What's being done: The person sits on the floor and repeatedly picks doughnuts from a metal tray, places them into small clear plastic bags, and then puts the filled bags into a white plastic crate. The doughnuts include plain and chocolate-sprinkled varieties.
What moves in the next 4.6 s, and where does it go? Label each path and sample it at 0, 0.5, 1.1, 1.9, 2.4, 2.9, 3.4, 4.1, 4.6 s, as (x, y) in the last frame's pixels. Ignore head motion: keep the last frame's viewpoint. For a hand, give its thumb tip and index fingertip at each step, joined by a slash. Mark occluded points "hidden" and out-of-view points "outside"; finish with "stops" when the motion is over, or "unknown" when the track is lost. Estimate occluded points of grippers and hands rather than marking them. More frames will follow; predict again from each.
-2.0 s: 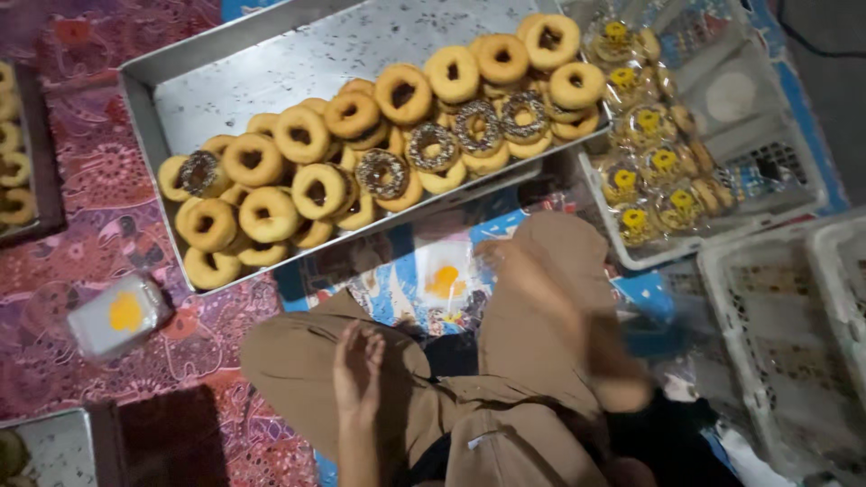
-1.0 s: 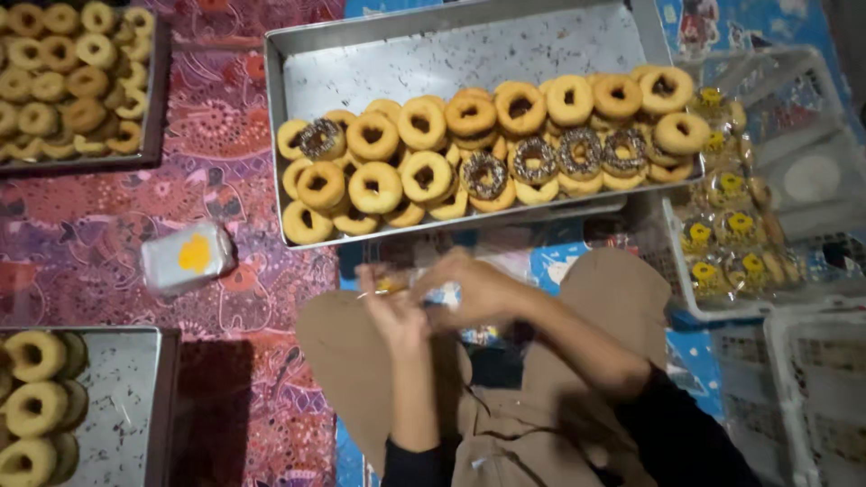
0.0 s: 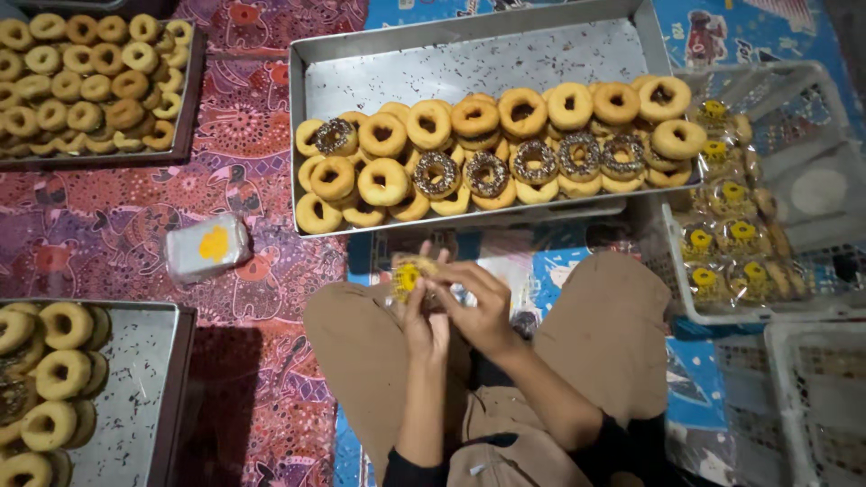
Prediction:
chocolate-sprinkled doughnut: (418, 277) (479, 313) (405, 303) (438, 281) stops
chocolate-sprinkled doughnut: (383, 181) (383, 181) (383, 181) (383, 181) (375, 184) (395, 286) (396, 276) (436, 292) (474, 306)
clear bag with yellow logo: (410, 277) (479, 313) (405, 298) (438, 280) stops
clear bag with yellow logo: hidden hidden (496, 294) (522, 268) (318, 291) (385, 282) (376, 280) (423, 305) (473, 306)
left hand: (411, 283)/(382, 259) (465, 329)/(459, 325) (382, 294)/(378, 297) (525, 286)/(531, 277) (287, 291)/(310, 277) (360, 287)/(377, 260) (342, 285)/(357, 266) (407, 293)/(402, 277) (445, 324)/(441, 317)
right hand: (433, 295)/(438, 275) (472, 344)/(465, 326) (416, 300)/(413, 301) (517, 305)/(519, 293) (378, 201)/(376, 172) (412, 312)/(420, 280) (413, 300)/(420, 269) (434, 315)/(430, 304) (464, 323)/(452, 305)

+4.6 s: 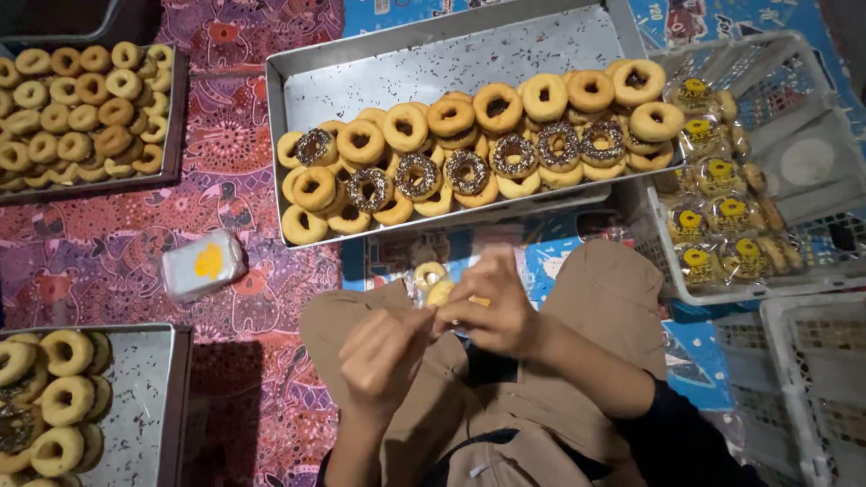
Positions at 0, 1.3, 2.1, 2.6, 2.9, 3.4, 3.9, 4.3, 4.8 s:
chocolate-sprinkled doughnut: (460, 299) (427, 273) (427, 273) (427, 273) (427, 273) (427, 273) (427, 273) (427, 273) hidden
golden-brown sprinkled doughnut: (314, 188) (314, 188) (299, 180) (354, 277) (393, 285) (409, 305) (435, 334) (384, 300) (427, 267)
clear bag with yellow logo: (460, 299) (427, 273) (427, 273) (427, 273) (427, 273) (427, 273) (427, 273) (427, 273) hidden
clear bag with yellow logo: hidden (486, 278) (274, 302) (346, 276) (389, 281) (454, 296) (431, 329) (384, 300) (427, 267)
left hand: (429, 318)/(424, 311) (470, 264)/(460, 251) (256, 311)/(273, 297) (327, 282)/(344, 245) (378, 281)/(374, 267) (445, 310)/(442, 294) (403, 315)/(405, 311) (360, 306)/(358, 312) (410, 265)/(403, 264)
right hand: (452, 316)/(438, 299) (494, 277)/(490, 275) (301, 210)/(316, 179) (376, 302)/(371, 260) (398, 296)/(395, 281) (468, 298)/(456, 289) (492, 272)/(493, 261) (402, 300)/(399, 309) (497, 266)/(501, 264)

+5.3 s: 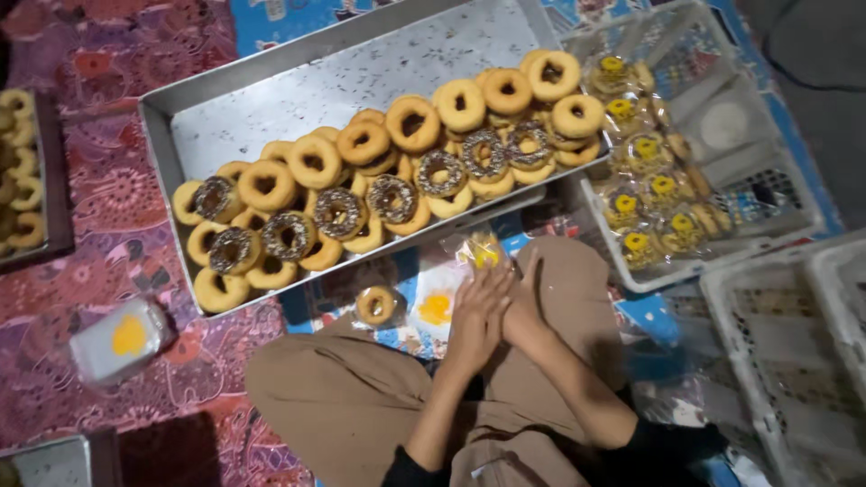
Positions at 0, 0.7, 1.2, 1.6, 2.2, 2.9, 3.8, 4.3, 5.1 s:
golden-brown sprinkled doughnut: (376, 304) (376, 304) (376, 304) (376, 304) (376, 304) (376, 304) (381, 305) (416, 331) hidden
chocolate-sprinkled doughnut: (578, 115) (532, 172) (400, 288) (465, 382) (434, 347) (348, 393) (484, 328) (500, 320) (698, 86)
clear bag with yellow logo: (376, 304) (376, 304) (376, 304) (376, 304) (376, 304) (376, 304) (381, 305) (416, 331) hidden
clear bag with yellow logo: (482, 253) (394, 284) (392, 287) (465, 385) (434, 356) (347, 394) (488, 327) (504, 319) (704, 79)
left hand: (493, 296)/(482, 269) (368, 279)/(387, 266) (383, 289)/(381, 261) (423, 311)/(427, 303) (421, 388)/(424, 366) (322, 394)/(321, 400) (407, 334)/(410, 297) (418, 348)/(415, 313) (421, 313)/(397, 285)
right hand: (476, 303)/(473, 267) (523, 200)/(544, 153) (436, 317)/(432, 284) (455, 347)/(446, 339) (457, 367)/(448, 354) (373, 374)/(384, 380) (479, 338)/(492, 315) (500, 328)/(506, 296) (703, 74)/(716, 80)

